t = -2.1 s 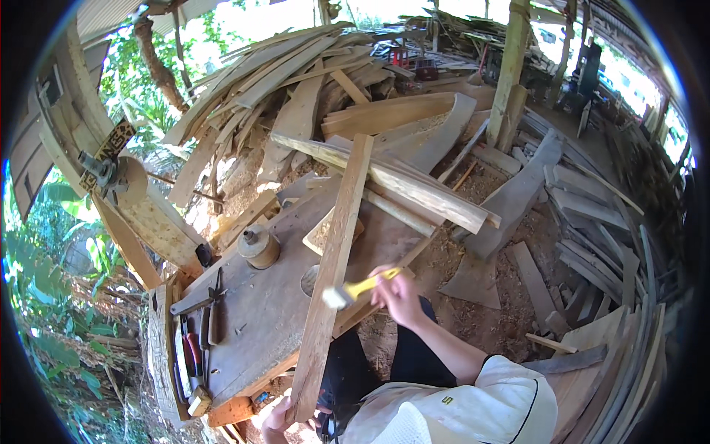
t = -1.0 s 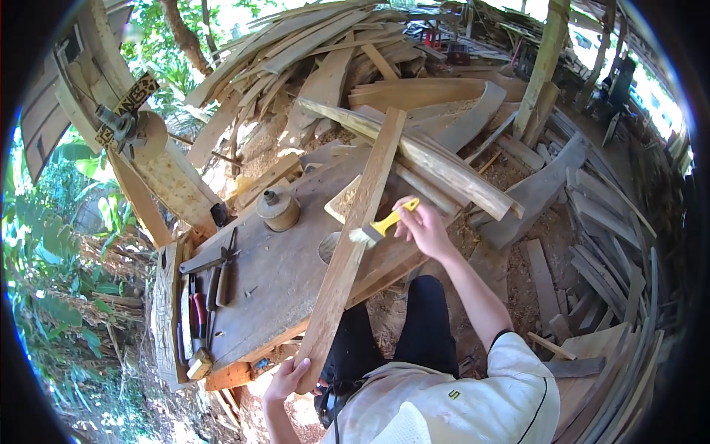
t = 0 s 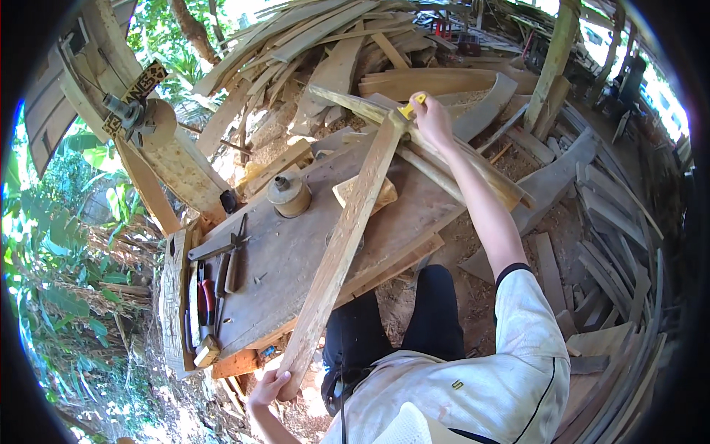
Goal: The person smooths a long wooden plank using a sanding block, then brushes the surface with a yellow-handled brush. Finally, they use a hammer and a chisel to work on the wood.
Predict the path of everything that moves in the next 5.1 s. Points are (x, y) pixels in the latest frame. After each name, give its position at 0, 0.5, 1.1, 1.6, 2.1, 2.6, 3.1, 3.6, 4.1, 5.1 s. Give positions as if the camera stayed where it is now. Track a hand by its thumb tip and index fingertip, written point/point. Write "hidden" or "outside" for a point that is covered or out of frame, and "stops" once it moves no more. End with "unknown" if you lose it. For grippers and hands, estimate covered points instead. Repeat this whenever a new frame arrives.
yellow-handled brush: (407, 110) (403, 99) (354, 200) (342, 331) (335, 357) (367, 217) (382, 149) (406, 137) (397, 121) (390, 84)
left hand: (287, 372)/(295, 374) (291, 368)/(301, 372) (292, 373)/(302, 374) (306, 364)/(333, 367) (313, 354)/(344, 357) (305, 362)/(336, 365) (290, 376)/(317, 383) unknown
right hand: (407, 102)/(408, 106) (398, 95)/(399, 97) (356, 184)/(355, 183) (357, 329)/(348, 321) (353, 348)/(342, 342) (382, 216)/(379, 209) (400, 156)/(396, 149) (403, 133)/(402, 129) (391, 113)/(393, 112) (385, 86)/(389, 85)

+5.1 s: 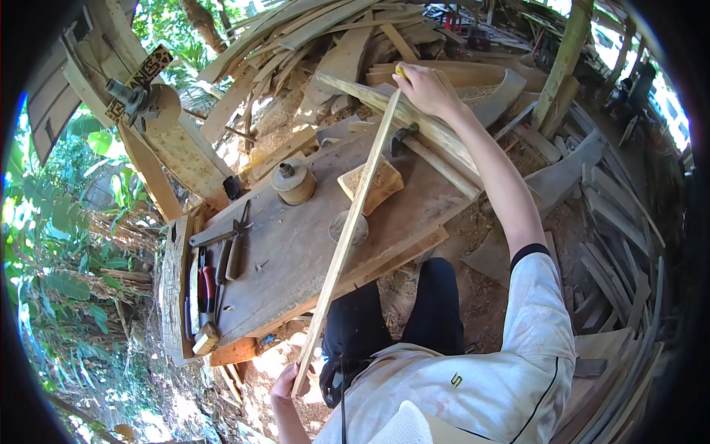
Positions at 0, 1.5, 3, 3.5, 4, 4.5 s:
long wooden plank: (347, 233) (335, 213) (348, 206) (359, 206) (354, 212) (358, 206)
yellow-handled brush: (401, 74) (400, 74) (430, 100) (421, 100) (385, 159) (366, 237)
left hand: (294, 364)/(312, 370) (277, 350)/(269, 354) (285, 336)/(280, 324) (305, 322)/(300, 310) (307, 318)/(301, 306) (309, 326)/(306, 316)
right hand: (395, 76)/(399, 75) (412, 77)/(408, 73) (428, 86)/(431, 87) (425, 96)/(427, 98) (393, 159)/(396, 160) (369, 242)/(370, 236)

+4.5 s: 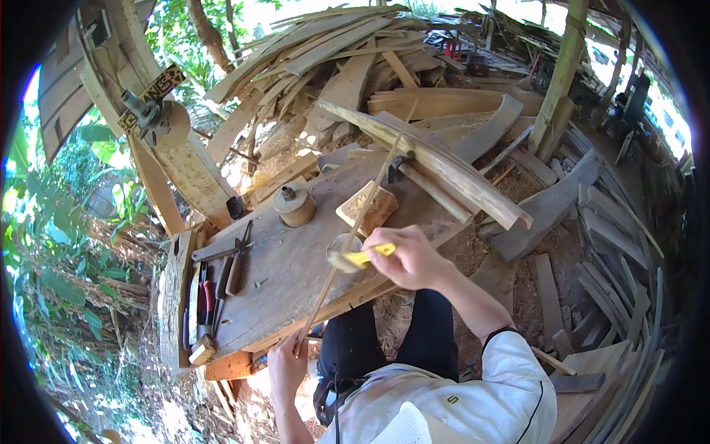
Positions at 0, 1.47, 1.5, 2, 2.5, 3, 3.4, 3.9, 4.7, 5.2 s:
long wooden plank: (355, 230) (356, 235) (356, 235) (352, 243) (353, 241) (348, 240) (347, 239) (350, 233) (354, 242) (352, 244)
yellow-handled brush: (361, 256) (339, 283) (336, 286) (369, 221) (396, 180) (406, 146) (427, 126) (432, 116) (335, 258) (343, 241)
left hand: (305, 342)/(302, 332) (306, 351)/(299, 344) (306, 351)/(299, 344) (301, 355)/(293, 349) (294, 357)/(286, 350) (279, 367)/(273, 359) (272, 366)/(267, 359) (270, 366)/(265, 360) (281, 357)/(261, 339) (296, 353)/(255, 329)
right hand: (364, 261)/(365, 256) (350, 289)/(350, 282) (350, 283)/(351, 278) (380, 204)/(383, 209) (400, 152)/(404, 162) (419, 127)/(420, 133) (430, 120)/(429, 123) (432, 111)/(434, 115) (332, 255)/(330, 253) (343, 258)/(343, 254)

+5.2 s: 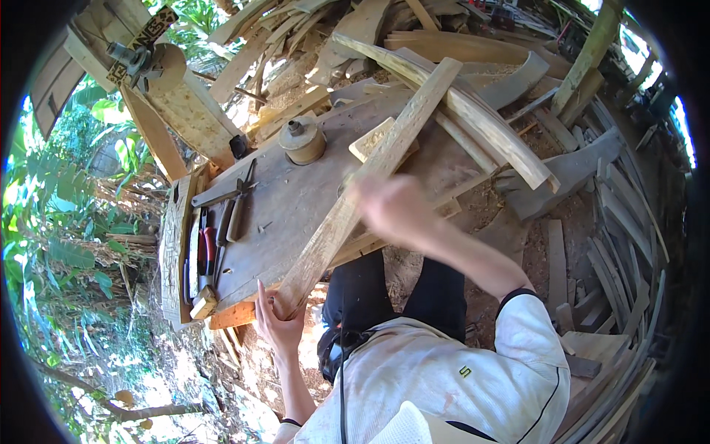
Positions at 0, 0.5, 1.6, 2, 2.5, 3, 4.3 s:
long wooden plank: (364, 185) (369, 185) (348, 199) (353, 194) (357, 190) (356, 192) (317, 203)
yellow-handled brush: (355, 183) (420, 115) (386, 173) (436, 121) (460, 98) (440, 143) (435, 149)
tan sanding block: (380, 144) (380, 144) (380, 144) (380, 144) (380, 144) (380, 144) (389, 132)
left hand: (300, 304)/(257, 280) (310, 302)/(267, 277) (274, 333)/(241, 311) (275, 329)/(249, 310) (284, 324)/(258, 304) (299, 323)/(273, 314) (282, 336)/(256, 329)
right hand: (354, 202)/(355, 197) (401, 129)/(399, 128) (395, 168)/(391, 159) (433, 127)/(432, 121) (466, 100)/(462, 96) (455, 162)/(455, 152) (372, 183)/(380, 181)

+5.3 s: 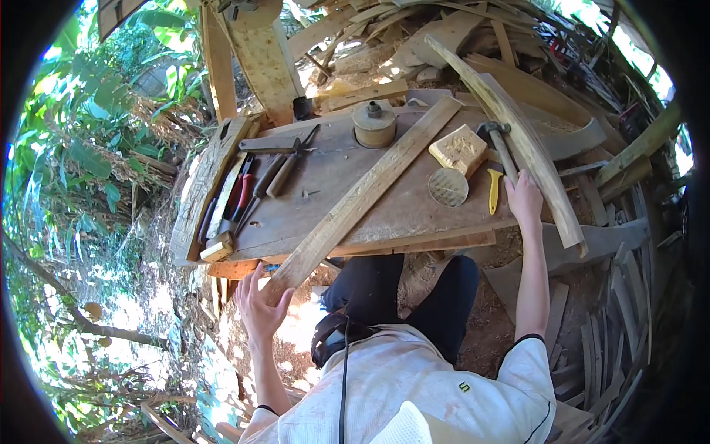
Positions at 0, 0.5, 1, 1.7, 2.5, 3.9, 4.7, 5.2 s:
claw hammer with wooden handle: (505, 158) (512, 189) (528, 236) (505, 267) (495, 270) (471, 277) (474, 299) (452, 280)
wooden-handled chisel: (288, 165) (288, 165) (288, 165) (290, 162) (296, 217) (413, 203) (409, 197) (408, 199)
left hand: (288, 289)/(260, 265) (343, 375)/(356, 373) (335, 342)/(350, 317) (286, 181)/(276, 170) (314, 203)/(307, 202) (442, 219)/(426, 216) (435, 206)/(423, 207) (435, 217)/(426, 211)
right hand: (506, 178)/(520, 178) (511, 216)/(508, 222) (511, 260)/(510, 247) (485, 280)/(481, 275) (472, 282)/(467, 278) (458, 295)/(451, 290) (466, 315)/(460, 302) (443, 298)/(443, 292)

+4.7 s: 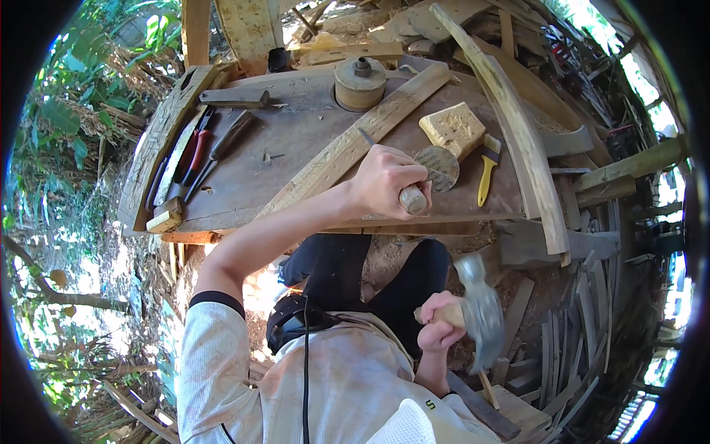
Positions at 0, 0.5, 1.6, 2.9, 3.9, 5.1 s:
claw hammer with wooden handle: (460, 313) (439, 288) (415, 284) (420, 280) (415, 302) (423, 284)
left hand: (422, 189)/(408, 188) (420, 202)/(410, 194) (413, 216)/(408, 208) (416, 214)/(410, 203) (418, 202)/(405, 196) (423, 186)/(408, 189)
right hand: (442, 317)/(435, 300) (416, 293)/(415, 285) (399, 290)/(395, 295) (406, 288)/(402, 290) (396, 282)/(396, 282) (400, 273)/(396, 274)

